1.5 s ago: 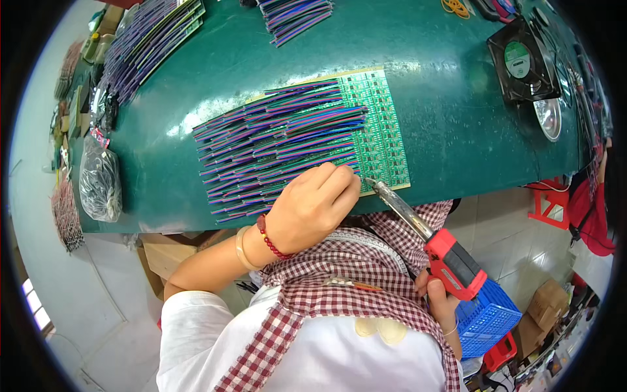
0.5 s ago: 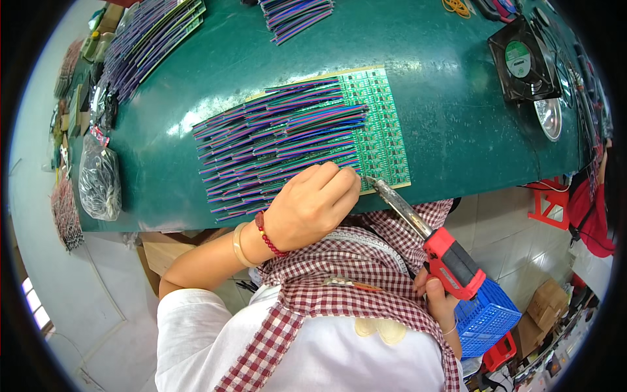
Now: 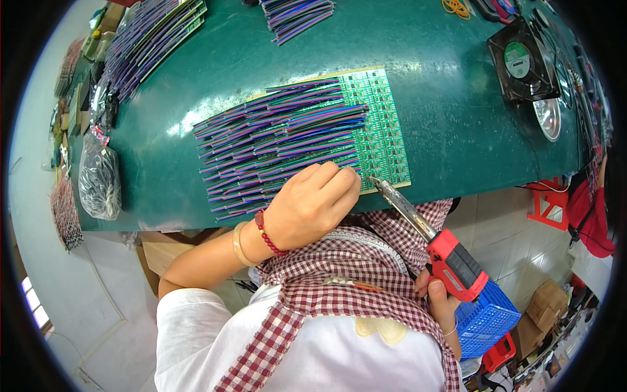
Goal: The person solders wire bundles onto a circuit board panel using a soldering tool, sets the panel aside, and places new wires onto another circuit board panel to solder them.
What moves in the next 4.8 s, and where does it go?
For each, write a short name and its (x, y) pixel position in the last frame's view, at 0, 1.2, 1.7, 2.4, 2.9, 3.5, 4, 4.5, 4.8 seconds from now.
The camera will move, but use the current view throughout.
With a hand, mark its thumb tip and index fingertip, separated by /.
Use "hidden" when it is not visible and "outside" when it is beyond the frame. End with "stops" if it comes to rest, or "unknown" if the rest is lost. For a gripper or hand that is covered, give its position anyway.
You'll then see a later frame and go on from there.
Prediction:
red soldering gun: (444, 247) (524, 238) (573, 188) (562, 229) (469, 245) (446, 250) stops
left hand: (342, 198)/(355, 180) (341, 204)/(356, 184) (335, 197)/(351, 181) (348, 130)/(348, 125) (341, 197)/(356, 187) (340, 199)/(356, 188) stops
right hand: (425, 283)/(421, 280) (507, 271)/(500, 239) (557, 190)/(556, 182) (546, 245)/(546, 223) (462, 283)/(453, 251) (435, 284)/(427, 273) (430, 283)/(426, 281) stops

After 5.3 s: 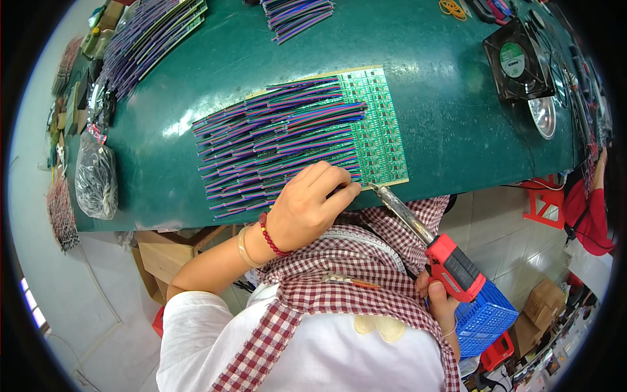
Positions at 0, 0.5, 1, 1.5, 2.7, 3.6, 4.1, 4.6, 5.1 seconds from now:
red soldering gun: (442, 251) (442, 251) (445, 250) (451, 248) (473, 126) (488, 133) (442, 130) (427, 130) (433, 132)
multicolored ribbon wire: (338, 189) (338, 189) (340, 190) (340, 191) (291, 183) (291, 183) (291, 183) hidden hidden
multicolored ribbon wire: hidden hidden hidden hidden hidden (332, 107) (307, 81) (310, 84) (311, 85)
left hand: (341, 196)/(354, 188) (341, 196)/(355, 187) (342, 199)/(356, 188) (342, 201)/(355, 188) (329, 113)/(322, 111) (319, 109)/(322, 102) (322, 87)/(327, 77) (318, 93)/(327, 81) (317, 94)/(327, 83)
right hand: (425, 283)/(424, 278) (425, 284)/(423, 279) (428, 283)/(426, 279) (441, 281)/(434, 262) (473, 165)/(444, 142) (495, 182)/(465, 155) (446, 172)/(436, 154) (425, 173)/(421, 164) (431, 175)/(427, 159)

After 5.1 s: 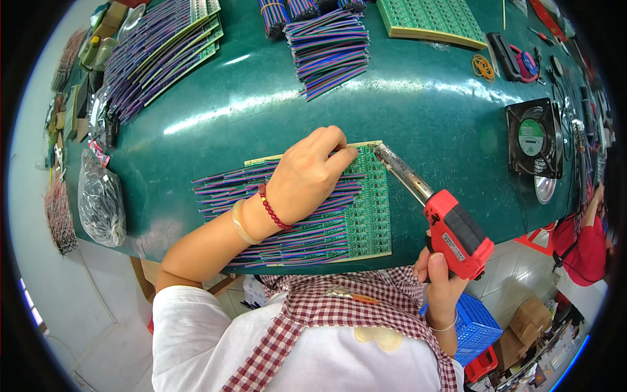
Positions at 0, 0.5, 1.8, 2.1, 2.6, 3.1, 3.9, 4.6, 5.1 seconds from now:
red soldering gun: (443, 211) (437, 210) (449, 215) (450, 215) (459, 222) (458, 221) (435, 216) (440, 221) (440, 224)
multicolored ribbon wire: hidden hidden hidden hidden hidden (355, 157) (339, 157) stops
left hand: (340, 160)/(352, 153) (344, 158)/(352, 152) (342, 160)/(352, 154) (342, 158)/(348, 156) (354, 169)/(350, 166) (344, 165)/(347, 157) (341, 169)/(354, 160) stops
right hand: (434, 252)/(433, 232) (426, 253)/(426, 238) (439, 256)/(438, 233) (439, 257)/(436, 232) (448, 264)/(445, 237) (447, 263)/(443, 239) (426, 257)/(425, 243) (429, 261)/(427, 246) (427, 264)/(426, 245)

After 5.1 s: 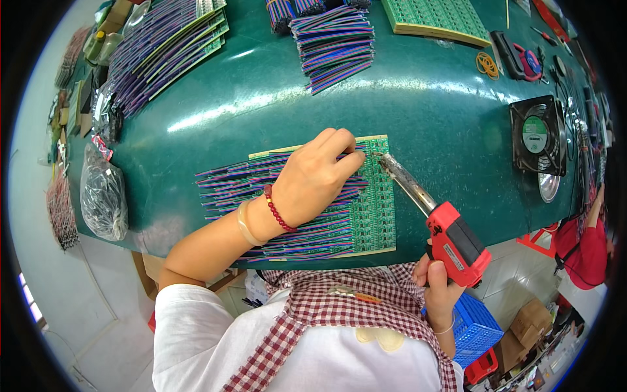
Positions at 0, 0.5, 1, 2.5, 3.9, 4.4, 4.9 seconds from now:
right hand: (431, 261)/(430, 242) (436, 262)/(435, 239) (436, 260)/(436, 237) (433, 268)/(432, 243) (421, 264)/(418, 267) (419, 266)/(416, 265) (428, 269)/(428, 249)

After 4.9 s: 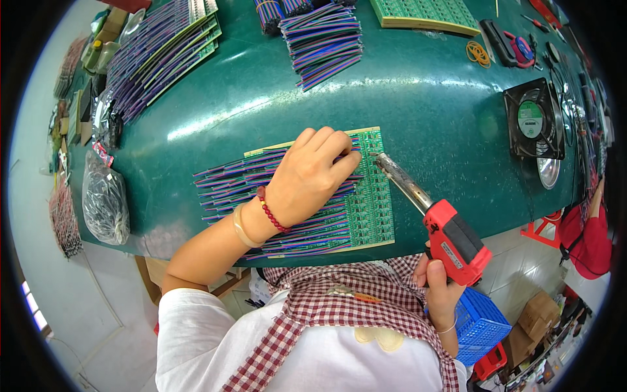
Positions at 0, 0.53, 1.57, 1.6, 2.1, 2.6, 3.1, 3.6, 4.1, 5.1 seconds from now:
red soldering gun: (442, 220) (443, 220) (439, 220) (438, 219) (444, 219) (444, 221) (457, 229) (463, 229) (462, 229) (439, 223)
multicolored ribbon wire: hidden hidden hidden hidden hidden hidden hidden hidden (359, 176) (340, 165)
left hand: (343, 168)/(353, 158) (344, 169)/(354, 160) (344, 171)/(354, 160) (344, 171)/(354, 160) (345, 171)/(355, 160) (342, 169)/(354, 161) (336, 176)/(346, 166) (343, 199)/(342, 191) (351, 179)/(354, 173) (346, 173)/(356, 165)
right hand: (429, 261)/(429, 241) (431, 262)/(429, 241) (427, 262)/(424, 249) (426, 262)/(423, 249) (428, 260)/(425, 262) (433, 262)/(431, 236) (445, 269)/(442, 242) (450, 269)/(447, 244) (450, 269)/(449, 242) (428, 264)/(425, 244)

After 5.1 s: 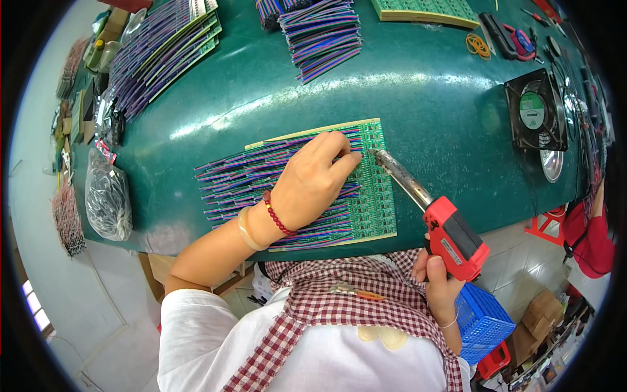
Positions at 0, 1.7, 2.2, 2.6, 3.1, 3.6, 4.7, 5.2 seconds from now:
red soldering gun: (441, 216) (445, 220) (443, 220) (447, 220) (449, 223) (462, 227) (443, 224) (446, 224)
right hand: (430, 257)/(427, 237) (431, 260)/(431, 238) (430, 259)/(428, 244) (434, 261)/(433, 237) (436, 262)/(434, 242) (447, 266)/(446, 240) (433, 263)/(432, 242) (431, 264)/(429, 245)

